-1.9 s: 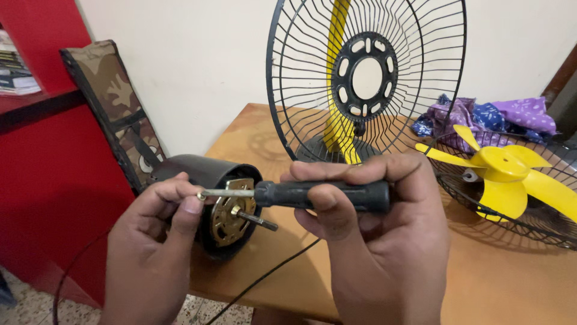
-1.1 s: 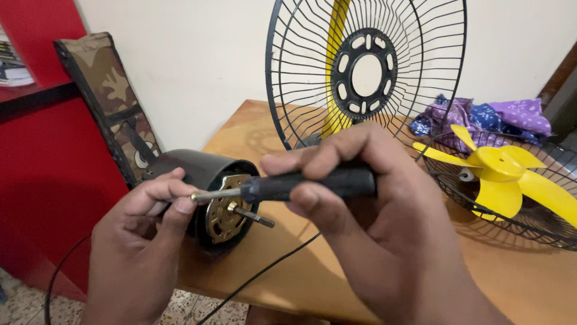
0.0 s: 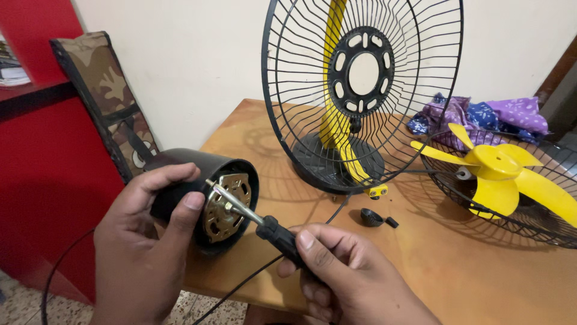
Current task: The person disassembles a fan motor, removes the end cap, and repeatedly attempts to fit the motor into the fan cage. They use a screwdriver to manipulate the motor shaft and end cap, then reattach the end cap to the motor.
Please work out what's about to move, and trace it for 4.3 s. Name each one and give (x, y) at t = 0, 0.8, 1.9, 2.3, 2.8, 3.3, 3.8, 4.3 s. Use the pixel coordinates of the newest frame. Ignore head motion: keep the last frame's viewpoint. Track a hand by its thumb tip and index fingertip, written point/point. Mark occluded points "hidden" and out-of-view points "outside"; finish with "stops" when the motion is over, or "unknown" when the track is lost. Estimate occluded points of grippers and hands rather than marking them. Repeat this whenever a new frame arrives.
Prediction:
black-handled screwdriver: (278, 237) (386, 184) (425, 160) (442, 152) (457, 142) (467, 115) (459, 112) (438, 111)
black fan motor with cord: (207, 196) (202, 202) (190, 160) (200, 97) (212, 78) (280, 70) (325, 65) (316, 62)
small metal screw: (210, 183) (338, 101) (387, 74) (408, 60) (425, 49) (426, 42) (415, 52) (398, 58)
left hand: (194, 196)/(189, 173) (155, 170)/(186, 182) (115, 151)/(176, 123) (119, 110)/(193, 90) (159, 99)/(222, 89) (235, 64)/(281, 60) (280, 62)/(324, 63) (267, 67)/(325, 66)
right hand: (303, 237)/(291, 265) (421, 193)/(391, 206) (461, 171)/(430, 179) (481, 161)/(442, 168) (495, 153)/(458, 160) (503, 124)/(469, 139) (490, 119)/(458, 139) (464, 120)/(441, 120)

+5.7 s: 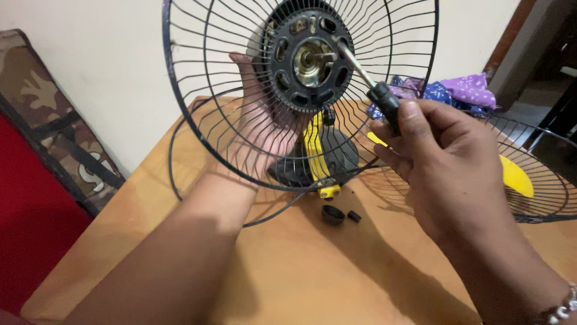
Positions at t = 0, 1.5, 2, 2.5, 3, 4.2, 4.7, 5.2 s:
black-handled screwdriver: (384, 99) (387, 135) (446, 132) (444, 203) (440, 196) hidden hidden hidden
small metal screw: (336, 41) (331, 97) (345, 201) (345, 201) hidden hidden hidden (323, 99)
left hand: (237, 56)/(301, 47) (239, 60)/(305, 53) (239, 61)/(306, 56) (242, 62)/(307, 56) (242, 61)/(306, 56) (242, 60)/(307, 58) (239, 63)/(304, 57) (237, 62)/(308, 60)
right hand: (408, 109)/(388, 111) (396, 144)/(402, 139) (456, 140)/(463, 131) (457, 219)/(468, 199) (445, 202)/(459, 193) (360, 202)/(352, 197) (361, 170)/(367, 163) (327, 105)/(328, 103)

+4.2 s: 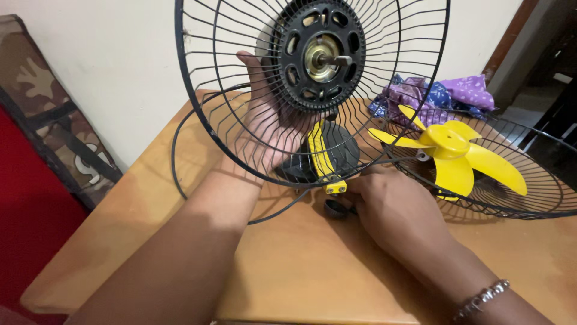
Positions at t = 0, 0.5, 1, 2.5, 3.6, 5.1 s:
black-handled screwdriver: hidden hidden hidden hidden (392, 204) (411, 157)
right hand: (360, 199)/(352, 194) (363, 167)/(368, 160) (330, 101)/(331, 98) (325, 97)/(352, 96) (391, 185)/(413, 179) (417, 182)/(415, 136)

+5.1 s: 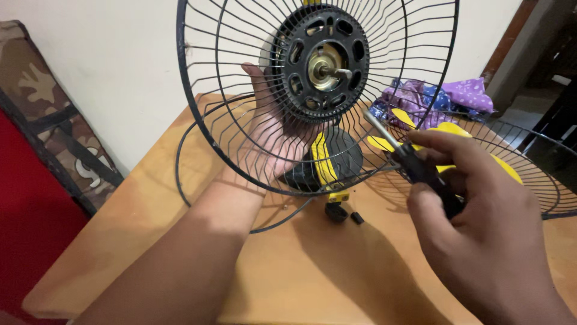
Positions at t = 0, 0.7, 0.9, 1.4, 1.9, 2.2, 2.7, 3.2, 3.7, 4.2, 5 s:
black-handled screwdriver: (415, 165) (326, 270) (310, 248) (321, 243) (413, 207) (414, 144) (385, 139) (379, 135) (373, 126) (371, 124) (376, 126)
small metal screw: hidden hidden hidden hidden hidden hidden (344, 118) (337, 104) (328, 105) (331, 106) (333, 107)
left hand: (248, 66)/(318, 65) (251, 66)/(319, 66) (253, 66)/(320, 68) (252, 68)/(320, 68) (247, 69)/(313, 67) (246, 68)/(315, 69) (243, 68)/(318, 66) (245, 67)/(318, 64) (241, 66)/(324, 65) (239, 61)/(325, 60) (248, 53)/(305, 43)
right hand: (421, 191)/(418, 144) (338, 268)/(314, 232) (325, 243)/(319, 227) (324, 249)/(316, 238) (378, 224)/(373, 205) (372, 137)/(375, 128) (354, 115)/(356, 108) (343, 110)/(359, 104) (333, 106)/(361, 97) (336, 108)/(362, 95) (339, 109)/(366, 98)

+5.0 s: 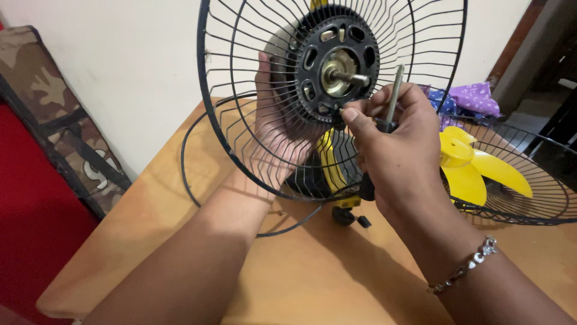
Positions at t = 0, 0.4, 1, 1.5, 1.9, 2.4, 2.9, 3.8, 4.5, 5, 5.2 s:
black-handled screwdriver: (385, 130) (388, 131) (386, 128) (379, 126) (381, 121) (381, 120) (385, 124) (374, 172) (374, 161) (385, 142) (393, 136)
left hand: (258, 57)/(314, 47) (260, 60)/(323, 49) (261, 56)/(331, 47) (260, 54)/(332, 46) (257, 55)/(326, 45) (259, 56)/(328, 48) (255, 54)/(331, 46) (259, 59)/(321, 48) stops
right hand: (348, 112)/(376, 101) (349, 114)/(377, 103) (348, 113)/(376, 98) (343, 112)/(372, 96) (341, 109)/(369, 93) (341, 107)/(370, 94) (341, 110)/(369, 101) (366, 185)/(372, 152) (365, 167)/(365, 136) (360, 153)/(366, 122) (392, 154)/(396, 121)

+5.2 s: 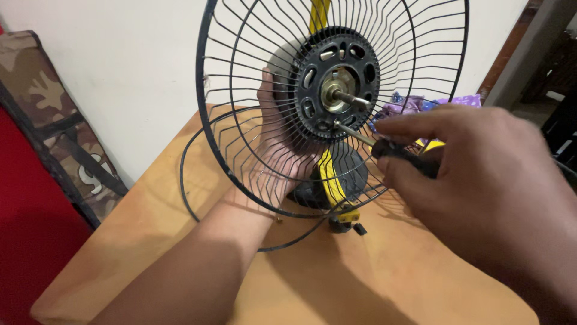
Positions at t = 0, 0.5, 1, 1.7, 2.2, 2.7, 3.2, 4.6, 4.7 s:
black-handled screwdriver: (393, 152) (395, 154) (394, 149) (399, 145) (390, 144) (395, 146) stops
right hand: (393, 169)/(396, 137) (393, 174)/(398, 138) (385, 167)/(406, 141) (401, 154)/(417, 140) (400, 151)/(413, 129) (396, 157)/(412, 139) (398, 159)/(416, 136) (405, 159)/(433, 113) (410, 165)/(425, 126)

